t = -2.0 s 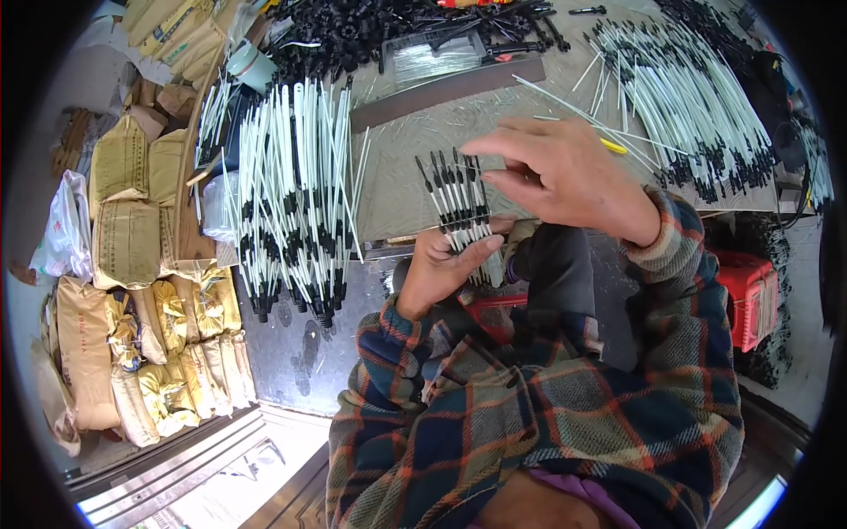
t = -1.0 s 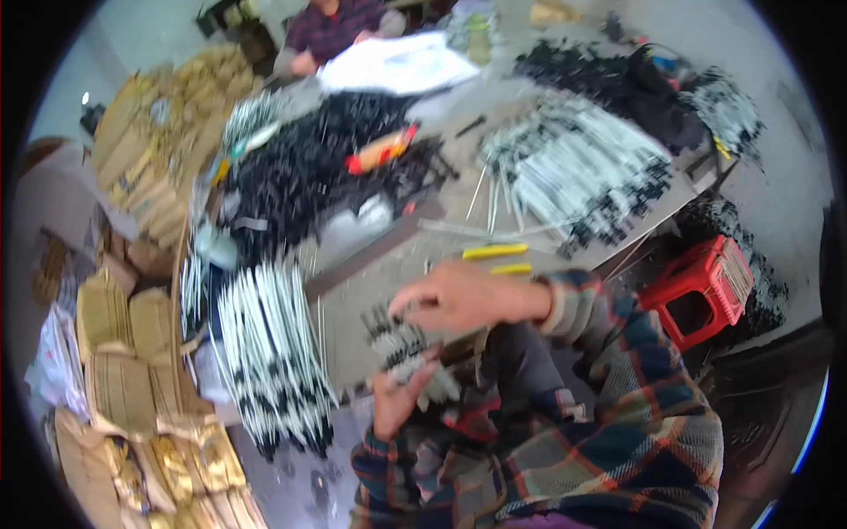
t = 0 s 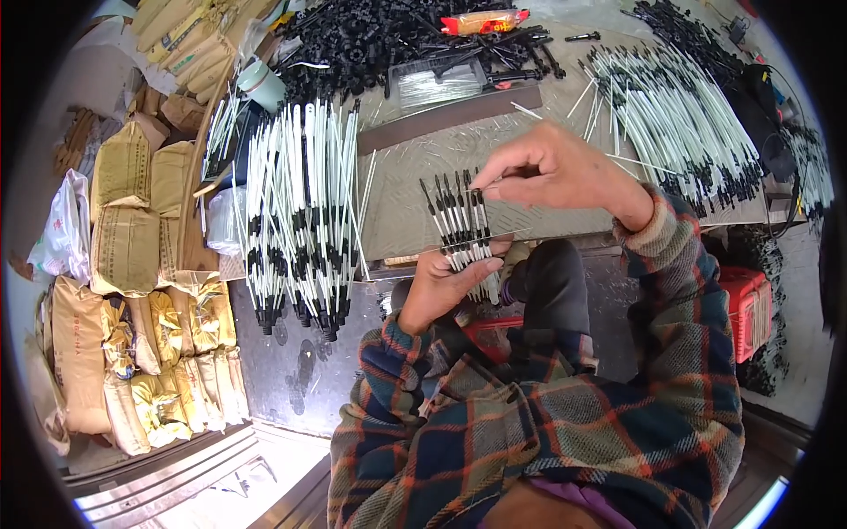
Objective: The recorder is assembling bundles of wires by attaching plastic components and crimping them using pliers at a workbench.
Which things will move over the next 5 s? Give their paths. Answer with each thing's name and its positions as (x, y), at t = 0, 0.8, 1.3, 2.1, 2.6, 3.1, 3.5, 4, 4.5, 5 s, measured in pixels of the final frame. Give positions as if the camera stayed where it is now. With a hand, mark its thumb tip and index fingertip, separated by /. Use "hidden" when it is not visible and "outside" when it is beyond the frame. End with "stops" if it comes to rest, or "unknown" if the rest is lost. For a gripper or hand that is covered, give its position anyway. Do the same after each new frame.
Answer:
thin metal wire: hidden hidden hidden hidden hidden (436, 208) (431, 213) (429, 214) (428, 219) (422, 218)
left hand: (495, 264)/(500, 245) (494, 267)/(502, 247) (493, 269)/(499, 249) (493, 274)/(501, 252) (495, 278)/(503, 259) (492, 277)/(501, 258) (491, 279)/(499, 260) (490, 276)/(497, 257) (478, 275)/(457, 253) (488, 276)/(493, 256)
right hand: (496, 193)/(476, 186) (487, 202)/(487, 192) (480, 196)/(477, 186) (466, 209)/(457, 204) (464, 220)/(466, 205) (456, 211)/(443, 201) (448, 217)/(451, 211) (457, 218)/(442, 208) (461, 222)/(430, 214) (455, 210)/(451, 198)

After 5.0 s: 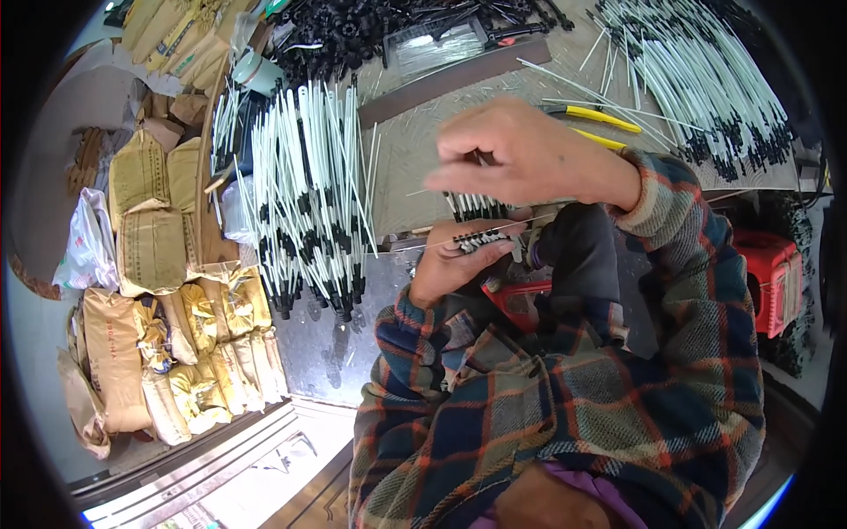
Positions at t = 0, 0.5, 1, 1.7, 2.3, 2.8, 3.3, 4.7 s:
thin metal wire: (423, 192) (467, 202) (481, 222) (491, 213) (470, 205) (486, 258) hidden hidden
left hand: (505, 246)/(509, 225) (505, 267)/(518, 245) (509, 266)/(519, 247) (500, 260)/(521, 245) (499, 269)/(515, 245) (510, 288)/(522, 263) (506, 259)/(513, 248) (497, 273)/(451, 248)
right hand: (457, 180)/(454, 167) (492, 212)/(450, 183) (511, 215)/(483, 189) (513, 175)/(488, 163) (507, 208)/(467, 158) (482, 214)/(449, 195) (484, 202)/(461, 180) (481, 199)/(456, 178)

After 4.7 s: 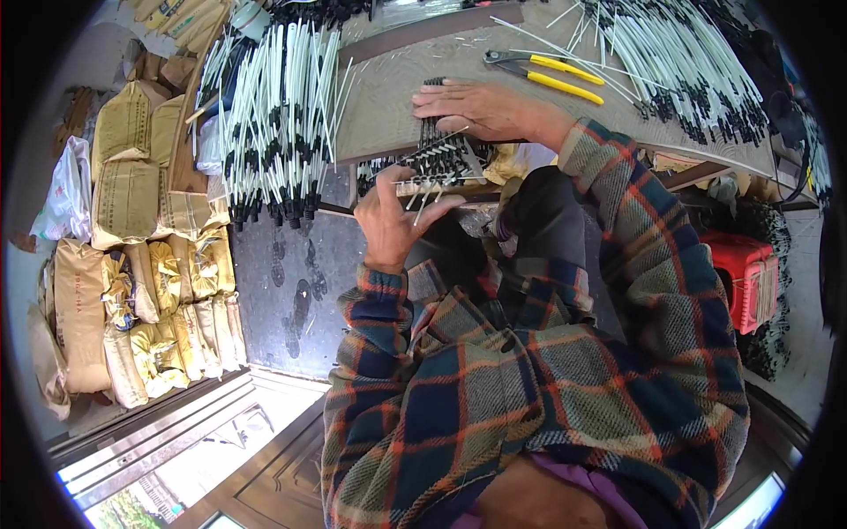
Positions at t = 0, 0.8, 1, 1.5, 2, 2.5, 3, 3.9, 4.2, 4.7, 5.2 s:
bundle of black and white ribs: (439, 156) (453, 150) (450, 154) (454, 164) (451, 154) (454, 165) (452, 159) (456, 162) (457, 164) (445, 141) (475, 132)
thin metal wire: hidden hidden hidden hidden (463, 88) (468, 84) (457, 83) (440, 84) hidden hidden hidden
left hand: (454, 202)/(408, 169) (441, 155)/(462, 116) (430, 158)/(461, 117) (437, 171)/(465, 123) (448, 156)/(465, 116) (436, 168)/(463, 117) (438, 150)/(466, 117) (435, 178)/(462, 118) (452, 183)/(466, 120) (472, 185)/(471, 127) (480, 171)/(462, 103)
right hand: (443, 129)/(422, 112) (424, 20)/(417, 26) (422, 8)/(429, 8) (422, 4)/(420, 1) (494, 95)/(477, 86) (504, 95)/(486, 82) (492, 89)/(474, 79) (469, 84)/(454, 72) (522, 248)/(495, 190) (458, 181)/(440, 163) (534, 150)/(555, 89)

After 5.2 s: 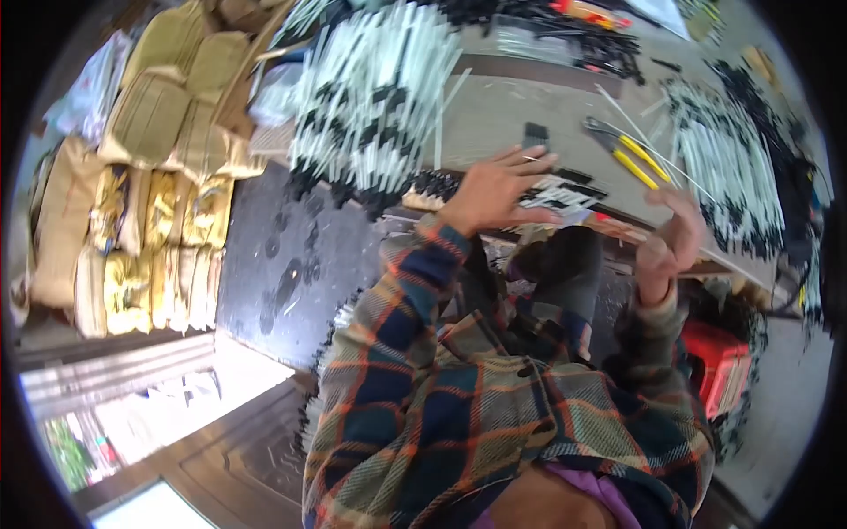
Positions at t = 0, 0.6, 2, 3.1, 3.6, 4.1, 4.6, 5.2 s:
bundle of black and white ribs: (559, 188) (612, 234) (606, 274) (595, 283) (590, 276) (597, 280) stops
black plastic hub: hidden hidden hidden (568, 226) (566, 222) (575, 223) (586, 229) (585, 230)
left hand: (551, 224)/(556, 158) (581, 252)/(598, 218) (448, 13)/(446, 10) (563, 214)/(566, 210) (562, 212)/(560, 206) (577, 254)/(569, 210) (580, 255)/(579, 216) (588, 250)/(580, 216)
right hand: (619, 230)/(656, 190) (592, 236)/(580, 213) (598, 273)/(586, 261) (584, 283)/(574, 266) (578, 280)/(570, 262) (583, 280)/(578, 257) (585, 283)/(581, 257) (591, 282)/(585, 256)

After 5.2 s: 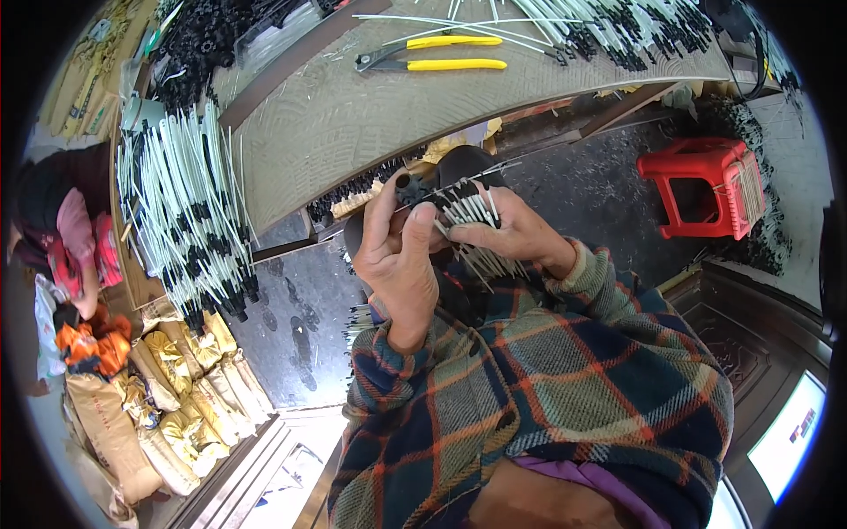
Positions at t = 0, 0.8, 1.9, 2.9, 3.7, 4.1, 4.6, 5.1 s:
bundle of black and white ribs: (474, 222) (469, 230) (474, 240) (469, 255) (469, 290) (485, 294) (450, 246) (437, 234)
black plastic hub: (409, 188) (407, 188) (421, 221) (416, 244) (436, 278) (453, 292) (402, 218) (385, 210)
left hand: (424, 208)/(395, 176) (414, 206)/(396, 175) (415, 239)/(417, 202) (412, 263)/(419, 223) (417, 290)/(437, 251) (440, 316)/(462, 258) (407, 232)/(389, 195) (396, 217)/(387, 194)
right hand: (456, 235)/(440, 205) (477, 186)/(472, 155) (449, 240)/(451, 228) (452, 250)/(450, 241) (467, 277)/(460, 259) (483, 291)/(473, 277) (434, 260)/(431, 230) (432, 231)/(438, 218)

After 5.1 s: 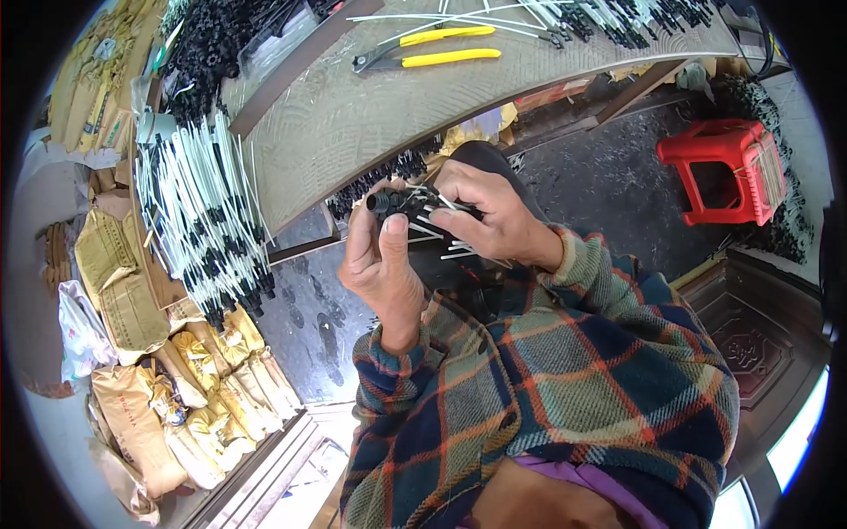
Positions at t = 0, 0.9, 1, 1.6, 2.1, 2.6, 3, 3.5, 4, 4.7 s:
bundle of black and white ribs: (439, 225) (439, 222) (444, 225) (446, 220) (439, 225) (456, 227) (476, 236) (497, 238) (510, 242) (382, 313)
black plastic hub: (386, 204) (384, 202) (385, 203) (389, 198) (391, 211) (404, 215) (424, 227) (446, 236) (453, 241) (321, 320)
left hand: (397, 211)/(389, 188) (394, 206)/(390, 183) (394, 209)/(391, 184) (397, 202)/(396, 181) (416, 212)/(400, 184) (422, 222)/(410, 187) (463, 215)/(436, 196) (482, 221)/(460, 205) (493, 227)/(467, 209) (339, 280)/(321, 278)
right hand: (435, 222)/(441, 209) (438, 206)/(437, 185) (439, 207)/(432, 182) (441, 204)/(428, 184) (448, 222)/(434, 192) (461, 216)/(460, 211) (478, 227)/(476, 218) (493, 237)/(492, 222) (536, 231)/(521, 221) (275, 199)/(193, 163)

